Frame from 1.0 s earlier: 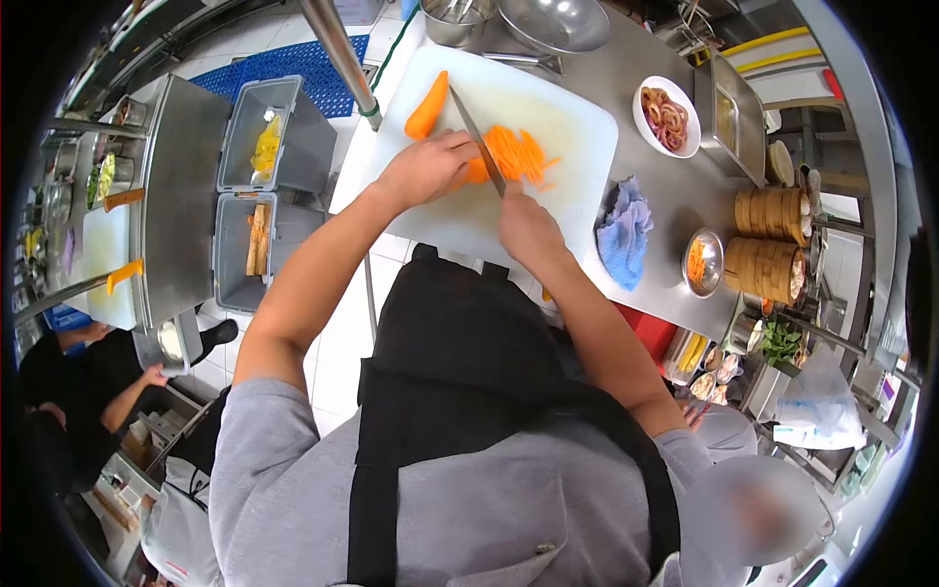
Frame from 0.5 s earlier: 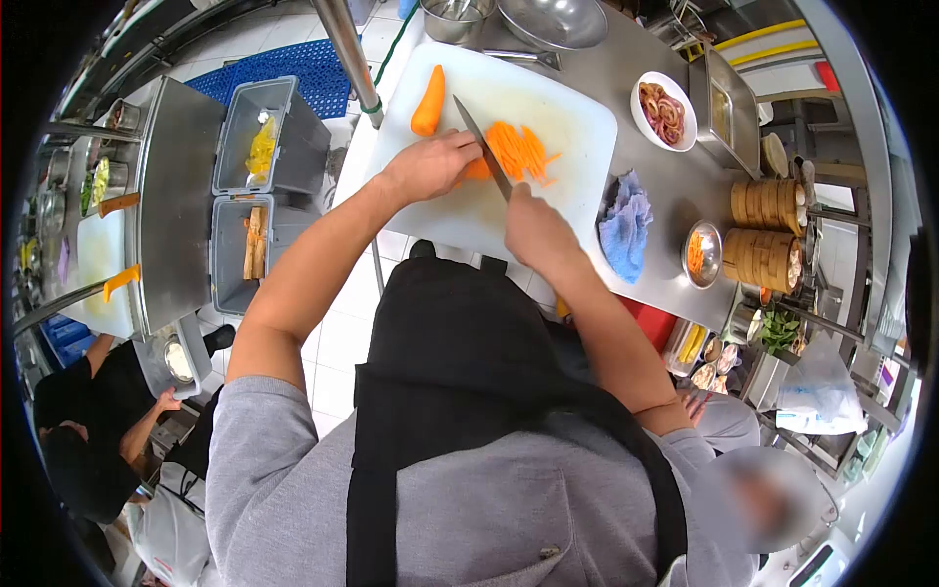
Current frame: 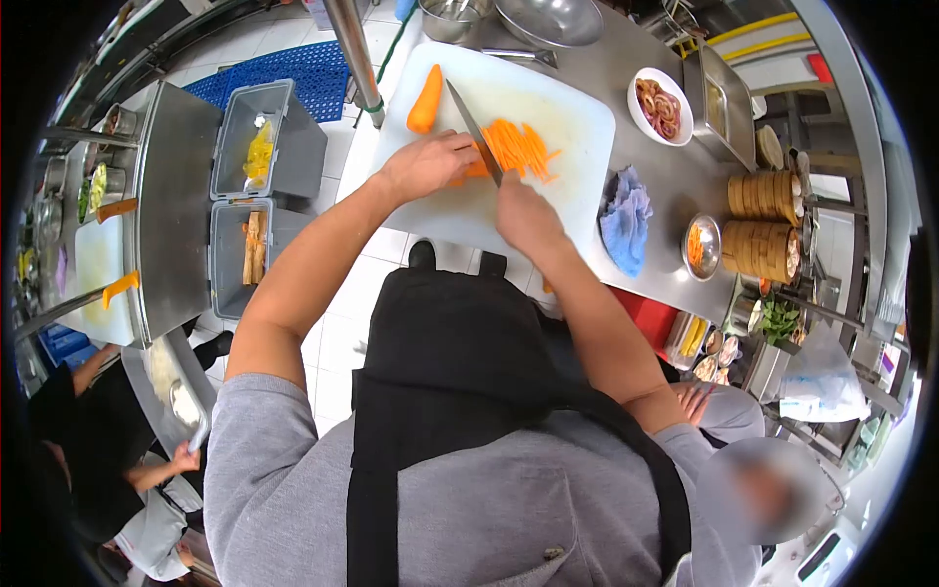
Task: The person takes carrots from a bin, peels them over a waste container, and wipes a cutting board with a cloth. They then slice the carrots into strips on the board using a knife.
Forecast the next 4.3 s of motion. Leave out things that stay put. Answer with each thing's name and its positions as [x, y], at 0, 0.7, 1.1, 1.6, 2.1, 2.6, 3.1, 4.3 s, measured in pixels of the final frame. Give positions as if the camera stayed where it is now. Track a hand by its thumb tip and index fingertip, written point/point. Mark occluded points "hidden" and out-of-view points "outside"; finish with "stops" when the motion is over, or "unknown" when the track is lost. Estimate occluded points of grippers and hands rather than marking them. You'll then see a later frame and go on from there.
kitchen knife: [484, 150] [484, 160] [479, 161] [476, 153] [478, 155] [476, 164] [471, 156] [459, 157]
left hand: [465, 166]/[471, 156] [452, 174]/[462, 157] [450, 174]/[463, 155] [449, 175]/[462, 158] [440, 161]/[449, 149] [456, 163]/[462, 154] [453, 159]/[458, 152] [440, 169]/[448, 162]
right hand: [512, 198]/[516, 188] [508, 206]/[514, 197] [499, 215]/[505, 204] [494, 204]/[504, 199] [487, 216]/[495, 205] [487, 217]/[496, 212] [480, 211]/[489, 204] [463, 216]/[471, 209]

